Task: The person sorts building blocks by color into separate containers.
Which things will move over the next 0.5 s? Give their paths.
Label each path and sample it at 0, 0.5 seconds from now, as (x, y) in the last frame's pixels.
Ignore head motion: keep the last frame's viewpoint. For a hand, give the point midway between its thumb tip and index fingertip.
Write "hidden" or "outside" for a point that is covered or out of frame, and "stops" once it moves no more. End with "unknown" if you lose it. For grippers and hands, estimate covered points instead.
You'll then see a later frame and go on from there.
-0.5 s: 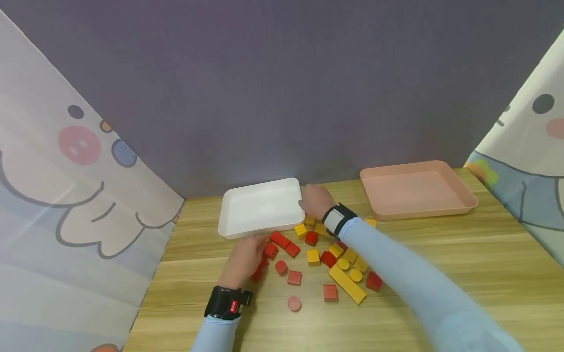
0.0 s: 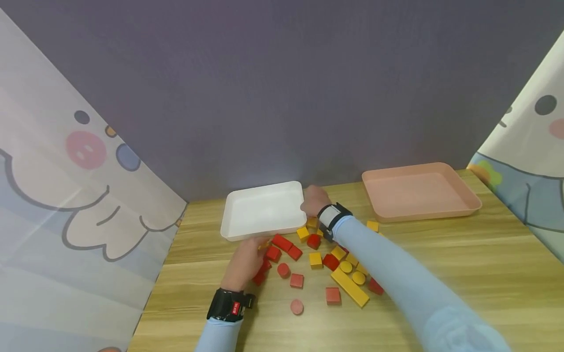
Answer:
left hand: (270, 247) (256, 222)

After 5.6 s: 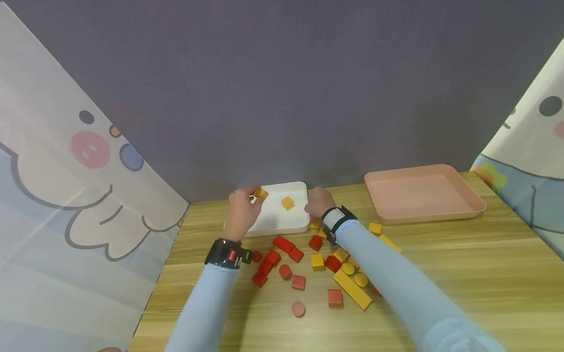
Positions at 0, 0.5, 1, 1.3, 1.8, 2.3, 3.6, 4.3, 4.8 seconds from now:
small yellow cube: (261, 194) (265, 200) (275, 207) stops
small yellow cube: (317, 262) (317, 262) (317, 262) (317, 262) (317, 262) (317, 262) hidden (319, 266) (292, 216)
left hand: (260, 193) (263, 200) (273, 208) (272, 208) (273, 205) (305, 243) (327, 274) (322, 272) (295, 221)

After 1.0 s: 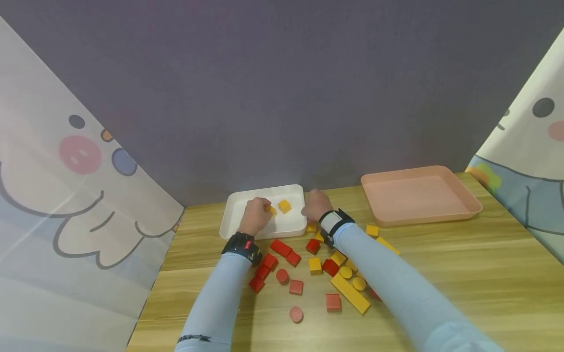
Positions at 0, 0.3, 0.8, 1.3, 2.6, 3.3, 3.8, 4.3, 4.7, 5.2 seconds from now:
small yellow cube: (316, 265) (316, 265) (316, 265) (316, 265) hidden (317, 269) (288, 219) (282, 212) (286, 217) (285, 218)
left hand: (269, 211) (269, 211) (269, 208) (302, 247) (325, 278) (319, 277) (292, 224) (285, 215) (287, 220) (288, 223)

